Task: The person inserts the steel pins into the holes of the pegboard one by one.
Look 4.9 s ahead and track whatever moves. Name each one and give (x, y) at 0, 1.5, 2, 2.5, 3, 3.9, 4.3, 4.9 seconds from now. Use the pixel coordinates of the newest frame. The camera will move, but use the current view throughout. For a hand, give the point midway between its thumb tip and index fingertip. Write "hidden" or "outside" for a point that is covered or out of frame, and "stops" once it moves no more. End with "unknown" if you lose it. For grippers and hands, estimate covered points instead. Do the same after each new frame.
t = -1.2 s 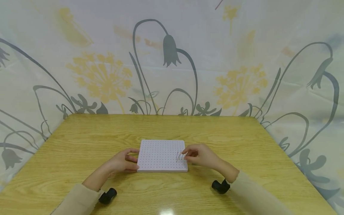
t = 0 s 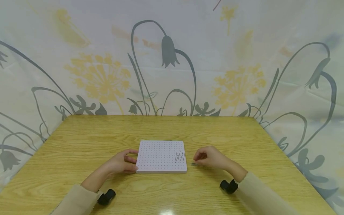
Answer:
steel pin: hidden (196, 162) (195, 153) (192, 152) (188, 153) (180, 155) stops
right hand: (196, 162) (196, 161) (195, 153) (193, 153) (188, 154) (183, 154) stops

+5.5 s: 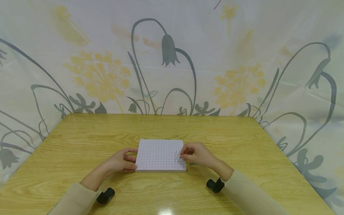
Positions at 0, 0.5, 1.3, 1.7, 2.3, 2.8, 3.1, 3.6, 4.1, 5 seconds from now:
steel pin: hidden hidden hidden hidden hidden hidden (194, 163) (194, 163) (193, 152) (182, 155)
right hand: (182, 156) (183, 155) (194, 156) (197, 157) (197, 162) (195, 163) (195, 163) (195, 162) (193, 153) (184, 154)

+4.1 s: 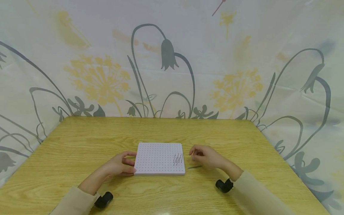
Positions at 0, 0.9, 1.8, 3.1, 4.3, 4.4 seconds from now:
steel pin: (192, 155) (181, 158) (181, 159) hidden hidden hidden
right hand: (192, 156) (183, 157) (183, 157) (188, 157) (195, 167) (195, 167)

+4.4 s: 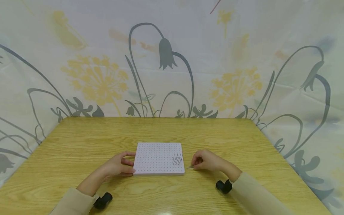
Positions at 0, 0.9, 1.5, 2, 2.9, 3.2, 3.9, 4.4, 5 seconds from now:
steel pin: hidden (193, 167) (192, 157) (191, 154) (182, 159) (181, 160) hidden hidden hidden
right hand: (194, 166) (194, 166) (193, 159) (191, 156) (185, 157) (184, 158) (185, 161) (191, 164) (194, 166)

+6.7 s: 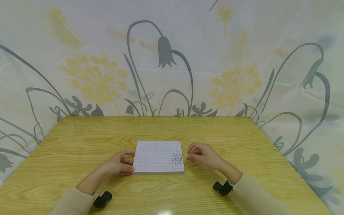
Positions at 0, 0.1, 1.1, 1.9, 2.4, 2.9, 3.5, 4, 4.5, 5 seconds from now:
steel pin: (190, 153) (189, 153) (177, 157) (174, 160) stops
right hand: (189, 155) (188, 155) (179, 158) (176, 160) (176, 160) (181, 159) (189, 162) (191, 166) stops

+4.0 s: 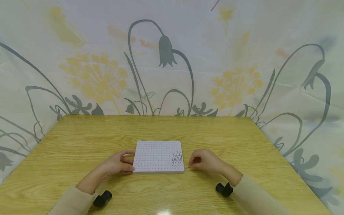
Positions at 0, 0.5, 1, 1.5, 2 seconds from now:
steel pin: (191, 167) (192, 169) (191, 167) (188, 160) (182, 159)
right hand: (191, 166) (192, 168) (192, 166) (188, 162) (184, 159)

